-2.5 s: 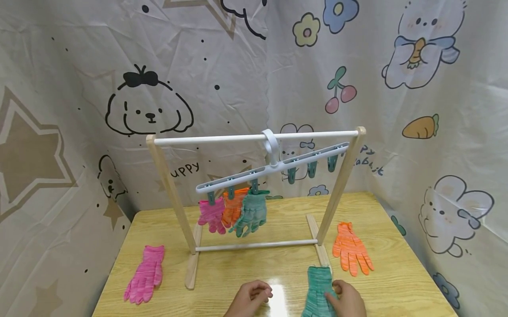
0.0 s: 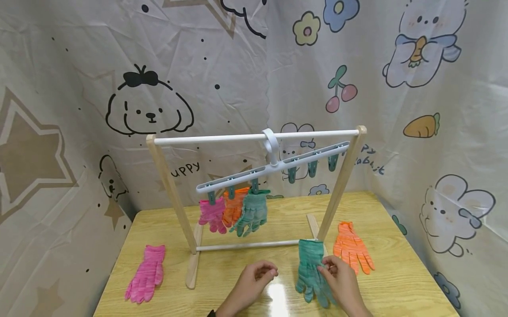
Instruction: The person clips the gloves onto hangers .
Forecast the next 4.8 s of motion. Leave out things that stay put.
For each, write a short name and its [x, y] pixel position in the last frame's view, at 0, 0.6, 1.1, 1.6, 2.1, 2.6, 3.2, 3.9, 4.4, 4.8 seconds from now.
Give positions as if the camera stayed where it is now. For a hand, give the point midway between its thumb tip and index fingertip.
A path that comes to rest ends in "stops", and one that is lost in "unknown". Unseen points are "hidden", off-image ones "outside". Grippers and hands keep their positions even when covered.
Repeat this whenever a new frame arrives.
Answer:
green knit glove: [313, 271] [310, 263] [304, 255] [302, 248] [299, 243] [298, 236] [299, 228] [299, 222] stops
left hand: [271, 265] [272, 254] [274, 242] [276, 232] [277, 223] [279, 214] [279, 203] [277, 190] [280, 181] [284, 175]
right hand: [311, 262] [309, 255] [304, 248] [301, 241] [300, 237] [299, 230] [300, 223] [300, 218] stops

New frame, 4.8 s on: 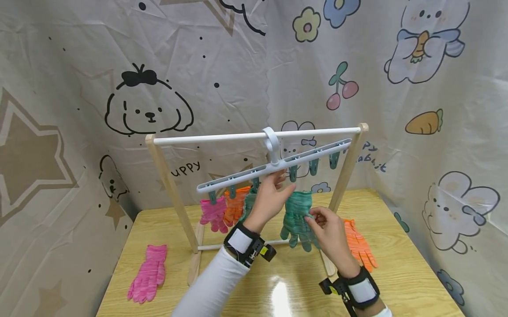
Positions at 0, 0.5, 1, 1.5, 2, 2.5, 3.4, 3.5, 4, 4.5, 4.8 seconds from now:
green knit glove: [298, 219] [299, 219] [299, 218] [299, 218] [299, 218] [298, 215] [297, 210] stops
right hand: [300, 214] [300, 213] [299, 213] [300, 214] [300, 213] [300, 210] [299, 205] stops

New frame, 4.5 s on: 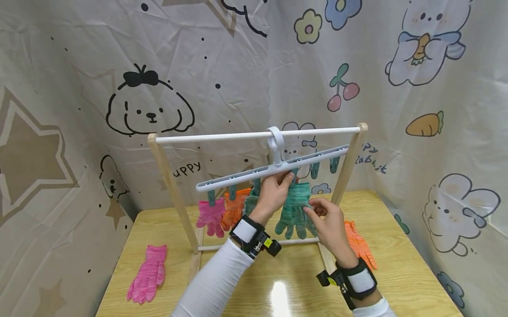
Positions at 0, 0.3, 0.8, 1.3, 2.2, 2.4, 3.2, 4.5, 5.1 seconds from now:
left hand: [288, 171] [288, 172] [286, 171] [285, 174] [285, 183] [283, 185] [279, 196] [268, 210] [264, 218]
right hand: [298, 204] [298, 204] [296, 205] [298, 204] [299, 207] [299, 208] [299, 216] [297, 225] [296, 227]

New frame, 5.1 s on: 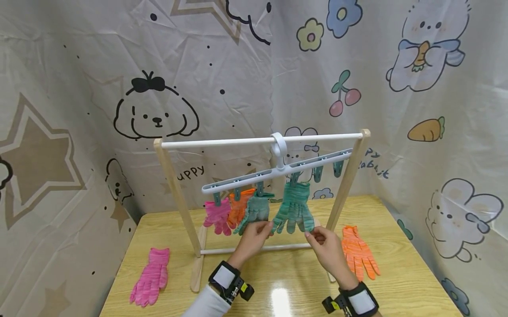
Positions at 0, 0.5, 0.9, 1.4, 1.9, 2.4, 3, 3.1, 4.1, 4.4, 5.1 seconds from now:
left hand: [267, 221] [264, 228] [264, 236] [258, 244] [255, 252] [252, 264] [249, 275] [249, 277] [245, 282] [245, 280] [242, 278]
right hand: [299, 231] [297, 235] [294, 243] [291, 253] [288, 265] [282, 280] [279, 288] [279, 289] [277, 300] stops

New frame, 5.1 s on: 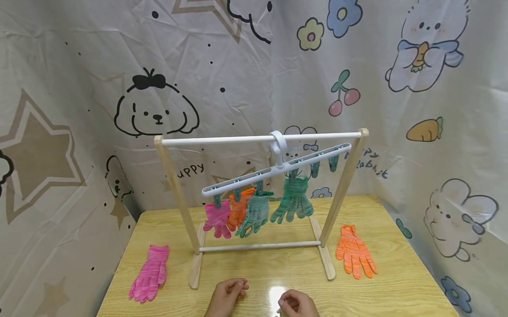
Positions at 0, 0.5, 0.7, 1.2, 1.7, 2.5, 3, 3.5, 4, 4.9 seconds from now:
left hand: [240, 276] [238, 274] [238, 274] [236, 274] [228, 270] [214, 274] [209, 274] [202, 273] [190, 271] [166, 266]
right hand: [274, 295] [273, 293] [273, 293] [271, 290] [266, 288] [249, 291] [243, 293] [237, 296] [230, 297] [221, 300]

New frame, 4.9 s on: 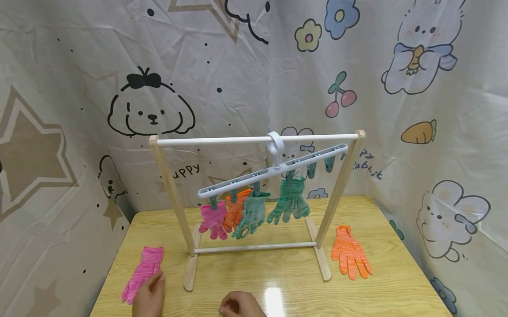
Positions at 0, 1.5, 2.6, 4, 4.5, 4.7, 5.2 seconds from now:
pink knit glove: [144, 273] [149, 273] [153, 273] [162, 266] [168, 265] [173, 266] [183, 266]
left hand: [160, 268] [149, 274] [149, 274] [159, 268] [165, 267] [169, 269] [178, 270]
right hand: [216, 302] [215, 303] [215, 299] [224, 290] [230, 286] [233, 285] [239, 281]

